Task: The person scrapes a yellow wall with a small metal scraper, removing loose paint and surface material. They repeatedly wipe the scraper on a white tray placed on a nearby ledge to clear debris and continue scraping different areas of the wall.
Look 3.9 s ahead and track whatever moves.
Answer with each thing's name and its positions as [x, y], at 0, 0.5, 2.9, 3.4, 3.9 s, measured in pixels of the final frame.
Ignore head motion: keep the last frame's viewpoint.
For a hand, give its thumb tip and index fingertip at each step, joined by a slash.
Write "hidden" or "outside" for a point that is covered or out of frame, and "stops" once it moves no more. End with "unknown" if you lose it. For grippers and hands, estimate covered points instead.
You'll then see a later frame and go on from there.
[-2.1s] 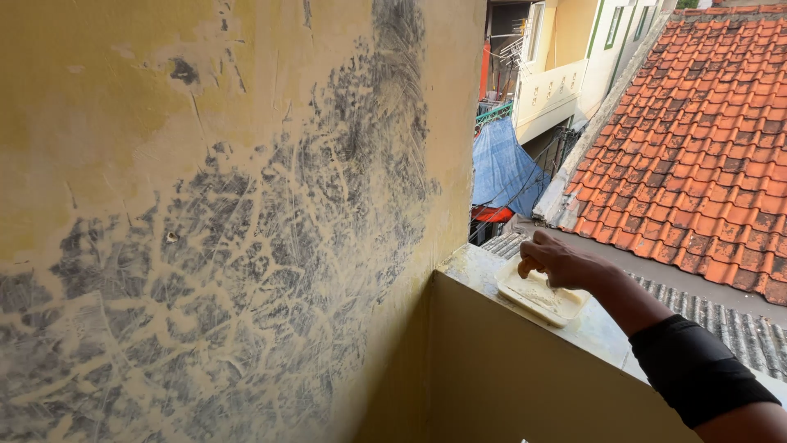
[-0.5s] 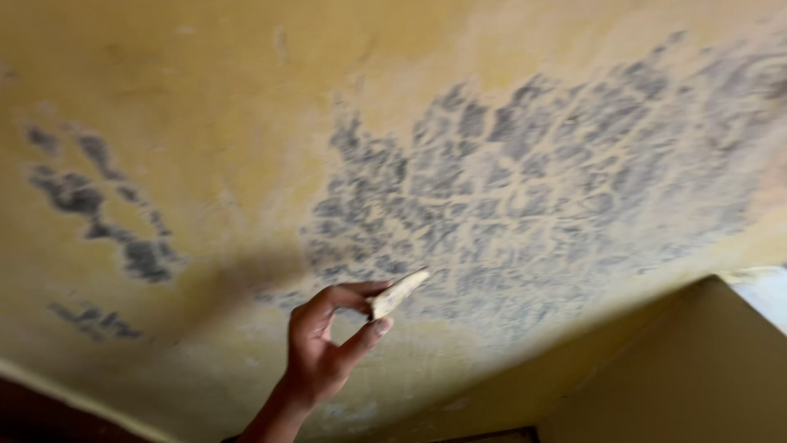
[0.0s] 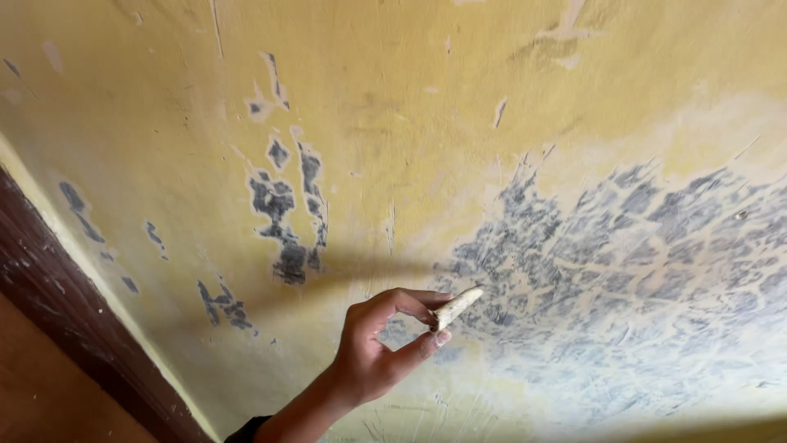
small flat paint-stained scraper: [456, 308] [403, 301] hidden hidden hidden
crumpled orange rag: hidden [669, 132] outside outside outside
left hand: [441, 338]/[432, 322] [385, 336]/[373, 325] unknown

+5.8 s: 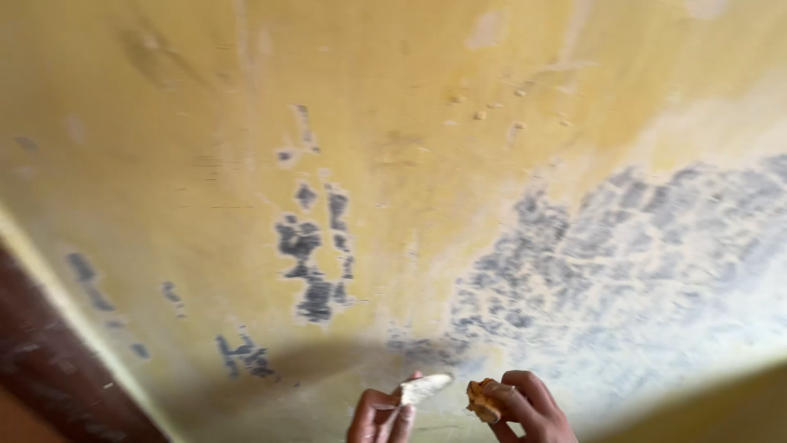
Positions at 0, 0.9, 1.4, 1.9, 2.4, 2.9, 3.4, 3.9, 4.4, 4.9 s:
small flat paint-stained scraper: [423, 388] hidden hidden [445, 385] [496, 325] [506, 291] [473, 54] [429, 86] [449, 66] [421, 102]
crumpled orange rag: [484, 400] outside outside hidden hidden hidden hidden hidden hidden hidden
right hand: [487, 415]/[486, 385] outside outside outside [539, 292]/[496, 305] [542, 285]/[516, 316] [494, 91]/[488, 55] [482, 63]/[463, 32] [482, 89]/[483, 69] [443, 184]/[443, 92]

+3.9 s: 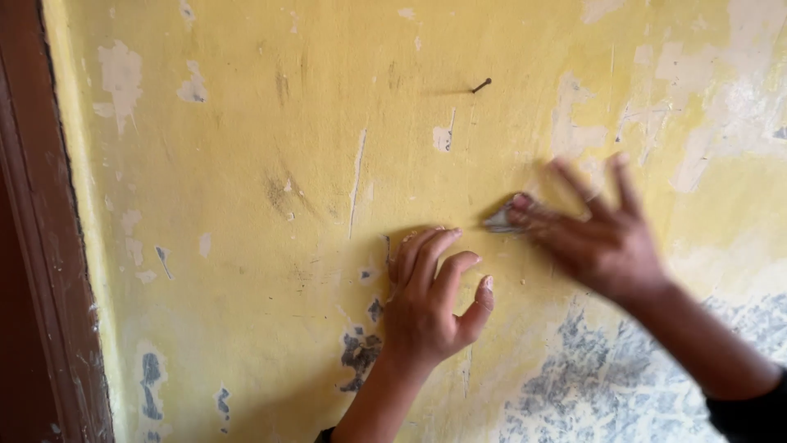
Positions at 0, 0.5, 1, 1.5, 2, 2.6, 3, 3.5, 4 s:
small flat paint-stained scraper: [507, 217] [516, 205] [507, 226] [504, 225] [502, 235] [541, 177] [523, 195] [523, 217] [526, 219]
left hand: [485, 280]/[470, 257] [484, 281]/[470, 259] [485, 283]/[469, 263] [493, 287]/[475, 262] [483, 290]/[474, 267] [489, 294]/[475, 272] [493, 292]/[479, 269] [502, 266]/[488, 235] [521, 251]/[498, 208]
right hand: [541, 205]/[528, 188] [540, 218]/[539, 207] [528, 275]/[519, 220] [514, 290]/[513, 224] [513, 307]/[503, 236] [530, 264]/[530, 189] [533, 264]/[528, 186] [537, 274]/[534, 211] [536, 283]/[529, 215]

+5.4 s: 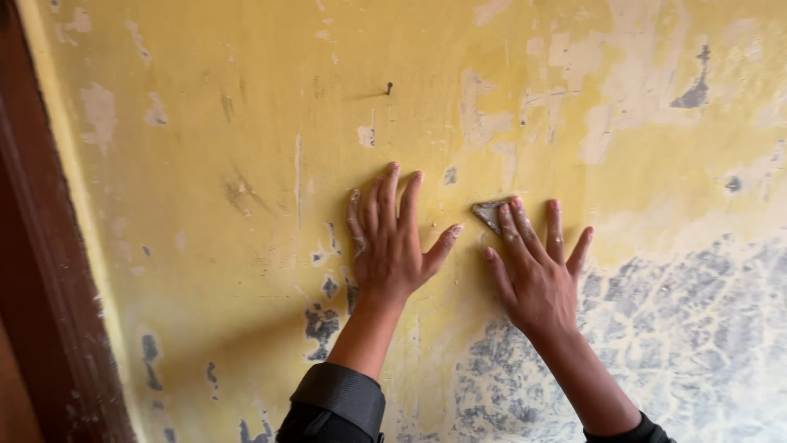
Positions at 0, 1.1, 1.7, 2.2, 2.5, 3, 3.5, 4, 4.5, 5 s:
small flat paint-stained scraper: [492, 214] [537, 100] [549, 100] [551, 103] [556, 103] [560, 102] [536, 122] [503, 184] [495, 171] [510, 125]
left hand: [456, 228]/[413, 173] [453, 219]/[419, 169] [449, 219]/[418, 168] [451, 215]/[418, 167] stops
right hand: [491, 250]/[506, 205] [543, 146]/[550, 87] [549, 136]/[561, 89] [556, 136]/[564, 93] [561, 136]/[570, 93] [562, 138]/[573, 93] [536, 165]/[547, 116] [519, 208]/[512, 185] [505, 181]/[518, 186] [526, 148]/[535, 148]

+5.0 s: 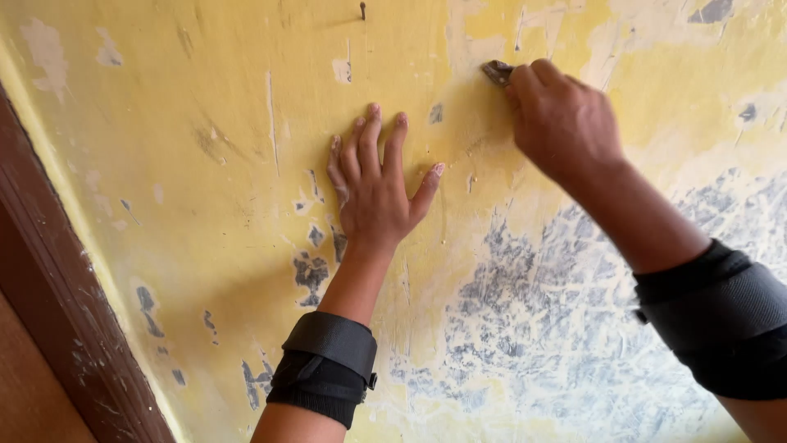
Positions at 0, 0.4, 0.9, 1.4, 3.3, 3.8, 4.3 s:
small flat paint-stained scraper: [498, 74] [489, 109] [485, 140] [495, 78] hidden hidden outside
right hand: [514, 98]/[524, 98] [504, 110]/[513, 122] [507, 127]/[485, 123] [525, 81]/[518, 89] unknown

